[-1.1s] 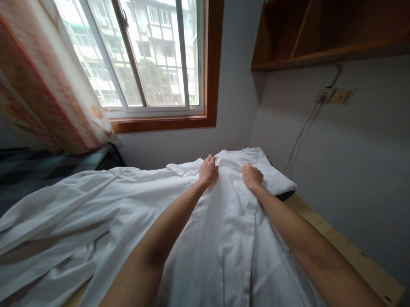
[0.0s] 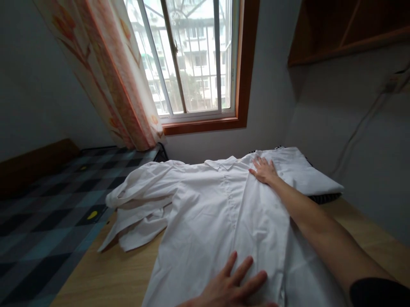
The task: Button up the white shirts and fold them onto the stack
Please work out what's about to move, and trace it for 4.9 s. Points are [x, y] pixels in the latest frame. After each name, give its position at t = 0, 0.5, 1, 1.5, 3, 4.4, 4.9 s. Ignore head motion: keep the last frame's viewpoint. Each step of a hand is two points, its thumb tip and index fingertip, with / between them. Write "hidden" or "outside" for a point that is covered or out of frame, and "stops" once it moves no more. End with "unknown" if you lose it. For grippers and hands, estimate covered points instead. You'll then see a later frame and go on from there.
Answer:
white button-up shirt: [231, 230] [226, 234] [229, 237] [229, 244] [234, 234] [235, 243] [234, 243]
left hand: outside [159, 181]/[152, 170] unknown
right hand: [249, 169]/[253, 161] [252, 180]/[251, 172] [249, 178]/[248, 171] [248, 175]/[232, 181] outside/[267, 258] outside/[247, 273] outside

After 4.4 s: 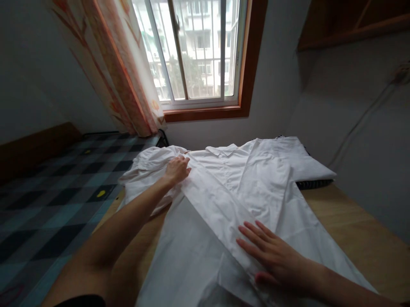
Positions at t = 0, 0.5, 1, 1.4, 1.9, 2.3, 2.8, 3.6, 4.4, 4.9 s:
white button-up shirt: [231, 217] [230, 220] [234, 222] [236, 217] [237, 220] [237, 218] [233, 223] [231, 217] [242, 220] [251, 218]
left hand: [190, 168]/[190, 161] [185, 178]/[182, 165] [201, 202]/[198, 196] outside/[233, 271] outside outside/[247, 301] outside [183, 173]/[181, 167] [201, 158]/[198, 159] [228, 169]/[225, 169]
right hand: [257, 279]/[240, 240] outside/[168, 276] outside outside outside outside outside/[212, 268] [150, 300]/outside [221, 299]/[235, 303] [251, 300]/[258, 305]

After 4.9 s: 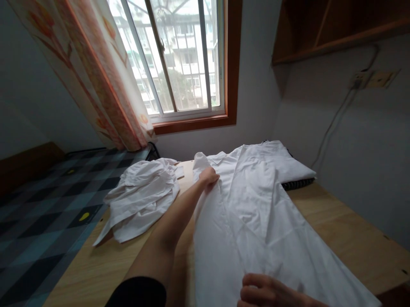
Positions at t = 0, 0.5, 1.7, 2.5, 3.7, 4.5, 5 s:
white button-up shirt: [242, 226] [239, 219] [240, 214] [240, 211] [241, 221] [231, 215] [233, 219]
left hand: [218, 177]/[216, 178] [208, 164]/[202, 156] [209, 170]/[203, 160] [199, 164]/[200, 158] [201, 166]/[194, 158] [191, 172]/[188, 166] [212, 189]/[208, 179]
right hand: outside outside/[243, 303] [206, 152]/[207, 153] [203, 167]/[202, 164] unknown

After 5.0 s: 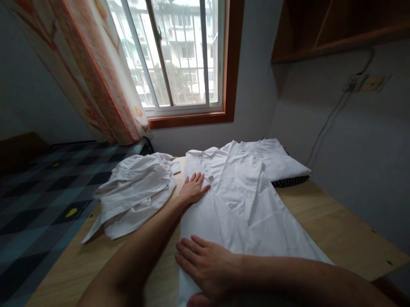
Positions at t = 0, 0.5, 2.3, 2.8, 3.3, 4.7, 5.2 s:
white button-up shirt: [231, 215] [229, 213] [232, 220] [215, 217] [208, 207] [214, 205] [210, 204]
left hand: [210, 186]/[205, 175] [209, 186]/[204, 175] [260, 166]/[258, 166] [213, 173]/[211, 174] [206, 171]/[206, 169] [210, 149]/[211, 152] [214, 161]/[214, 155]

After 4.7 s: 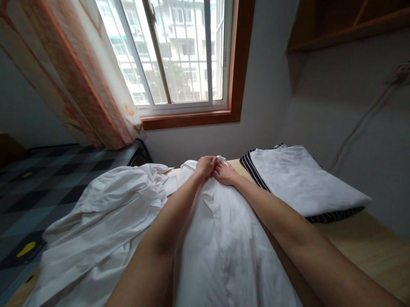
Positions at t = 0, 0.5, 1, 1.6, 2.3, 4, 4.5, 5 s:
white button-up shirt: [224, 239] [221, 246] [228, 274] [230, 275] outside hidden [243, 293] [224, 241]
left hand: [217, 158]/[217, 161] [223, 175]/[222, 166] [215, 174]/[212, 163] [207, 215]/[212, 202] [213, 238]/[215, 212] unknown
right hand: [212, 172]/[211, 164] [236, 268]/[221, 226] outside [233, 302]/[214, 245] unknown

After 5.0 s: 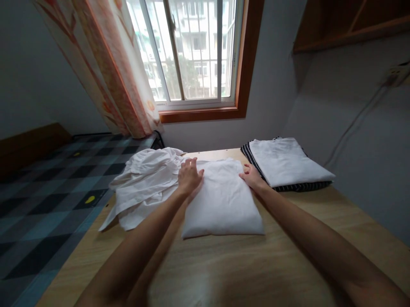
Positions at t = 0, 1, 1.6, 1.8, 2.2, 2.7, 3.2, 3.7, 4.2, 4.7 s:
left hand: [203, 171]/[197, 160] [207, 171]/[201, 164] [222, 192]/[217, 178] [227, 221]/[220, 194] [217, 223]/[209, 198] [214, 186]/[210, 176] [215, 179]/[206, 171] [213, 174]/[205, 170] [208, 175]/[202, 167] [209, 175]/[202, 166]

